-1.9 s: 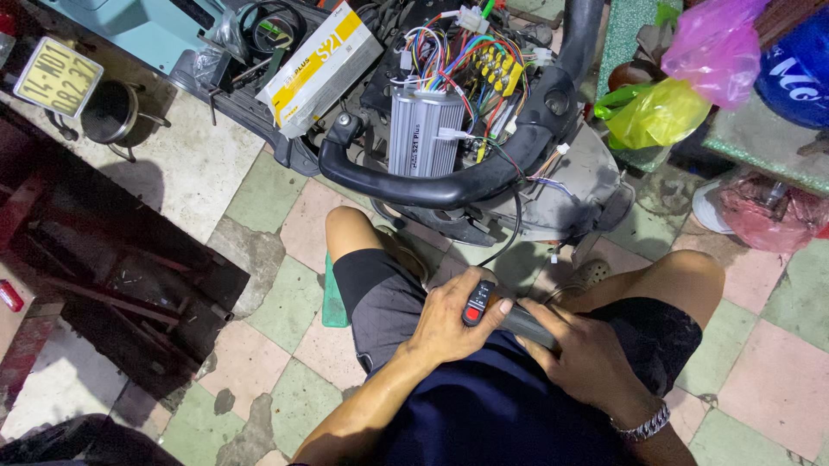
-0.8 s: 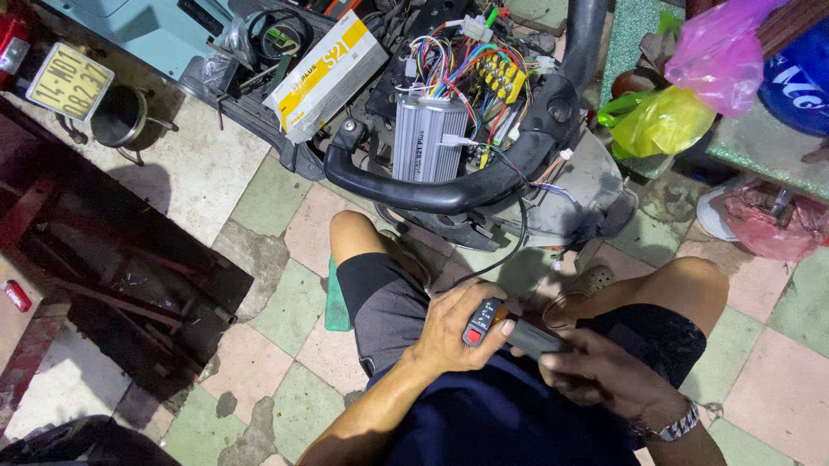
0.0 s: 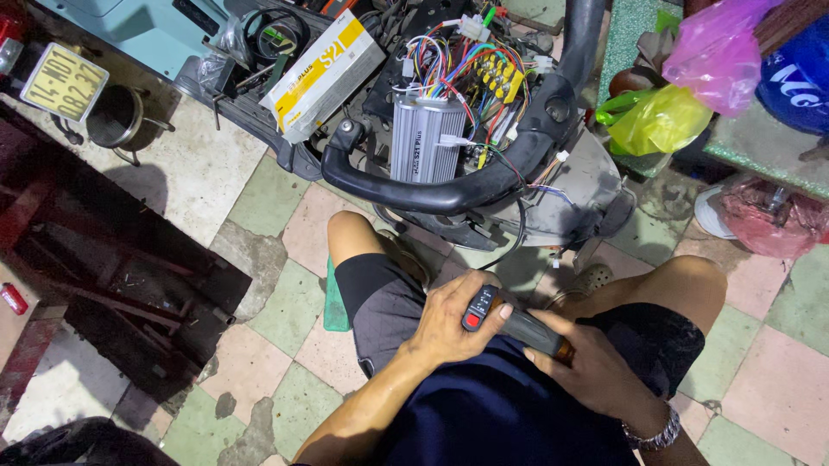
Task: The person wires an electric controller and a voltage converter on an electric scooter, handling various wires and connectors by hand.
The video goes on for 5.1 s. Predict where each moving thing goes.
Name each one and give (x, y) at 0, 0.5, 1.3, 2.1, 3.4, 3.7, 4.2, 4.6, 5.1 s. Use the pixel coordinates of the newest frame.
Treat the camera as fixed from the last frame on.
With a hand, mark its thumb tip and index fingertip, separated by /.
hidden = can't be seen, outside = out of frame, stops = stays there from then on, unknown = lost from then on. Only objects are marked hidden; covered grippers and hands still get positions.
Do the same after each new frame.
black throttle grip with orange ends and red button: (521, 325) (520, 325) (520, 324) (518, 323) (584, 215) (600, 222) (598, 216) (600, 209) (601, 203)
left hand: (508, 309)/(497, 284) (507, 309)/(496, 284) (508, 307)/(496, 281) (507, 304)/(496, 282) (543, 310)/(540, 278) (529, 304)/(525, 281) (524, 308)/(519, 284) (527, 312)/(519, 286) (386, 146)/(353, 120)
right hand: (524, 354)/(525, 315) (524, 355)/(522, 311) (523, 352)/(525, 307) (520, 352)/(523, 314) (594, 227)/(569, 194) (631, 233)/(601, 193) (585, 228)/(602, 193) (593, 214)/(614, 192) (608, 210)/(641, 187)

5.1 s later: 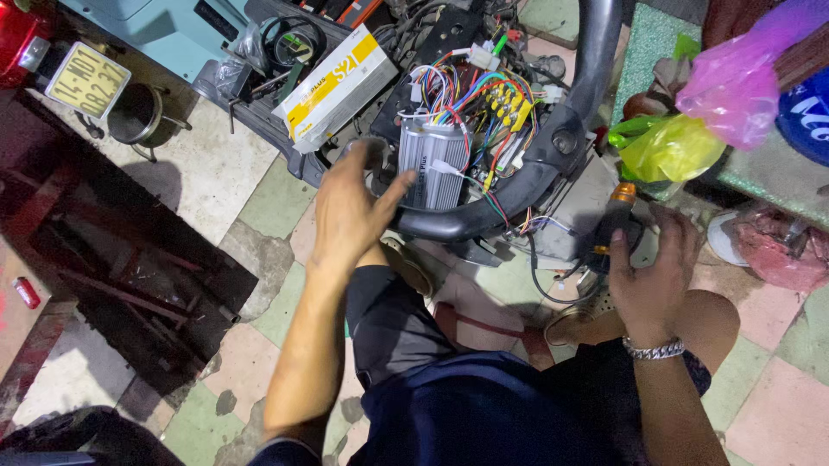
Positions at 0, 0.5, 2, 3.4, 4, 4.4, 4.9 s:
silver ribbed motor controller: (431, 164) (415, 127) (467, 68) (488, 64) (495, 65) (503, 63) (508, 60)
left hand: (398, 162)/(367, 135) (410, 123)/(392, 95) (419, 114)/(422, 47) (460, 155)/(439, 99) (441, 163)/(454, 109) (434, 161)/(442, 102) (433, 159)/(455, 121)
right hand: (618, 234)/(653, 213) (561, 156)/(562, 134) (504, 77)/(485, 88) (543, 78)/(505, 72) (551, 77)/(510, 71) (562, 72)/(516, 63) (569, 69)/(519, 65)

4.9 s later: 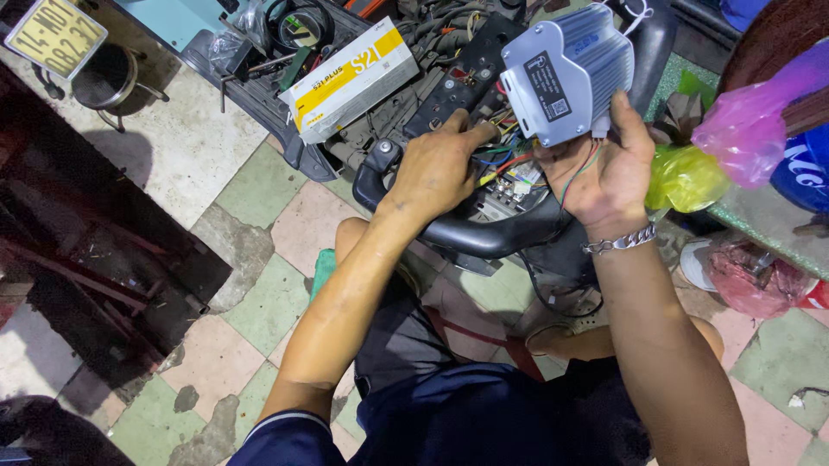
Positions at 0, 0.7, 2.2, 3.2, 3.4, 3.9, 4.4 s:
silver ribbed motor controller: (567, 75) (554, 79) (558, 72) (545, 74) stops
left hand: (466, 164)/(495, 128) (514, 195)/(518, 174) (500, 143)/(520, 119) (492, 165)/(493, 156) (494, 166)/(496, 151) (490, 162)/(488, 152) (502, 152)/(512, 136)
right hand: (625, 93)/(571, 80) (609, 101)/(563, 88) (609, 94)/(569, 83) (598, 93)/(560, 90) stops

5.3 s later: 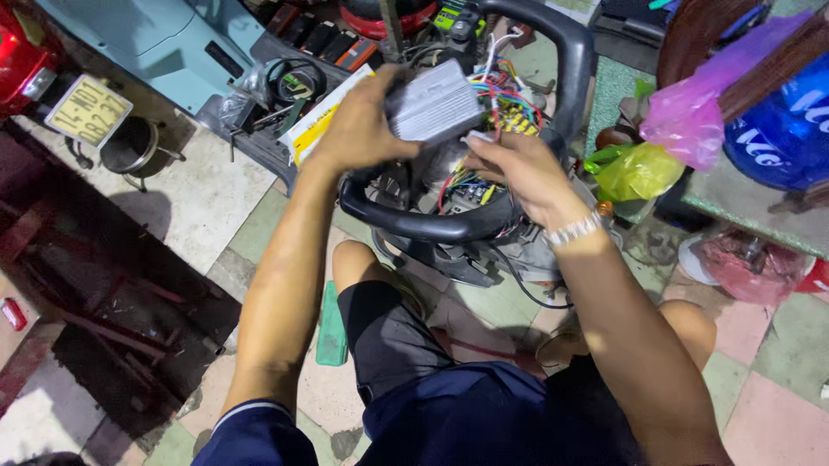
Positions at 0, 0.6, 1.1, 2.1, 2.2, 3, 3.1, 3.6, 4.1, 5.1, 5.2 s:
black throttle grip with orange ends and red button: hidden (587, 247) (567, 287) (513, 382) stops
silver ribbed motor controller: (430, 106) (412, 110) (408, 125) stops
left hand: (420, 147)/(410, 70) (394, 127)/(368, 70) (490, 324)/(487, 306) (491, 375)/(476, 351) (490, 373)/(477, 350) (491, 372)/(478, 351) (491, 372)/(477, 351) (492, 372)/(478, 352) (501, 385)/(486, 351) (502, 381)/(485, 350) (500, 372)/(482, 347)
right hand: (474, 142)/(468, 144) (583, 232)/(613, 232) (579, 279)/(592, 272) (518, 406)/(515, 372) (519, 410)/(516, 373) (518, 409)/(519, 370) (517, 408)/(517, 370) (519, 408)/(520, 371) (540, 388)/(528, 401) (531, 395)/(519, 400) (524, 408)/(522, 375)

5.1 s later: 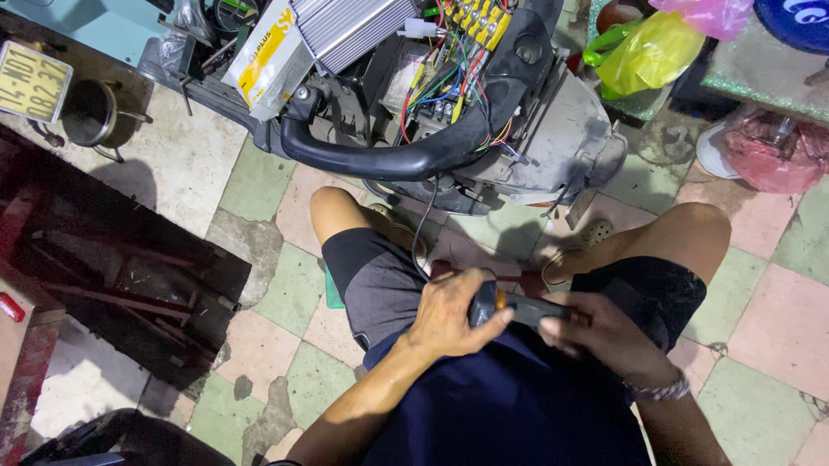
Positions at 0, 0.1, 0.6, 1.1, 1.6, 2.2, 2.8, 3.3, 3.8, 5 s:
black throttle grip with orange ends and red button: (525, 309) (525, 305) (528, 312) (526, 308) (530, 305) (529, 304) (527, 304) (531, 309) (547, 272) (604, 161)
left hand: (509, 309)/(488, 279) (506, 300)/(486, 276) (513, 315)/(493, 279) (511, 305)/(492, 275) (513, 302)/(495, 273) (516, 297)/(497, 277) (512, 297)/(495, 272) (517, 296)/(500, 265) (528, 280)/(503, 246) (536, 242)/(530, 205)
right hand: (543, 318)/(531, 324) (536, 332)/(532, 299) (549, 318)/(538, 329) (540, 322)/(539, 334) (542, 335)/(540, 301) (533, 330)/(532, 292) (536, 330)/(536, 299) (548, 316)/(525, 322) (555, 299)/(555, 262) (574, 185)/(623, 150)

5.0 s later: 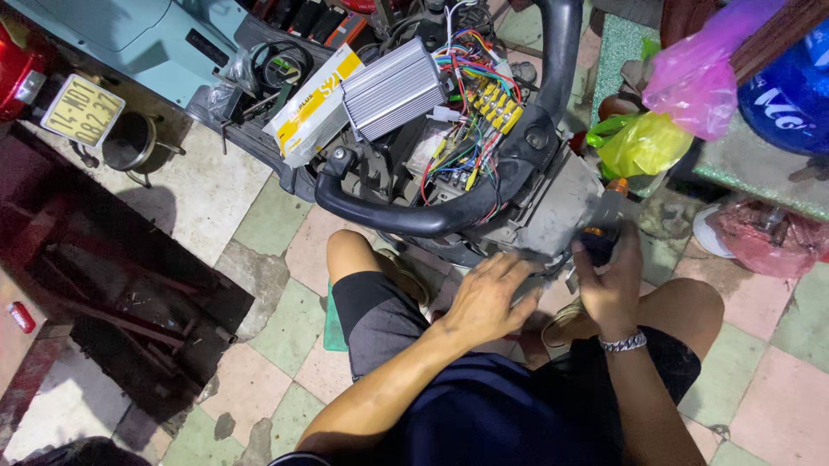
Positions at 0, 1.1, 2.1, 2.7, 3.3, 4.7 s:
black throttle grip with orange ends and red button: (602, 227) (606, 176) (606, 176) (606, 176) (606, 176) hidden
silver ribbed motor controller: (394, 89) (394, 89) (394, 89) (394, 89) (432, 84) (479, 45)
left hand: (536, 294)/(533, 260) (422, 122)/(417, 118) (442, 151)/(440, 148) (443, 149)/(441, 148) (413, 121)/(407, 47) (454, 36)/(494, 24)
right hand: (574, 246)/(619, 219) (471, 114)/(479, 97) (481, 149)/(486, 146) (485, 145)/(489, 144) (492, 150)/(494, 149) (504, 138)/(509, 126)

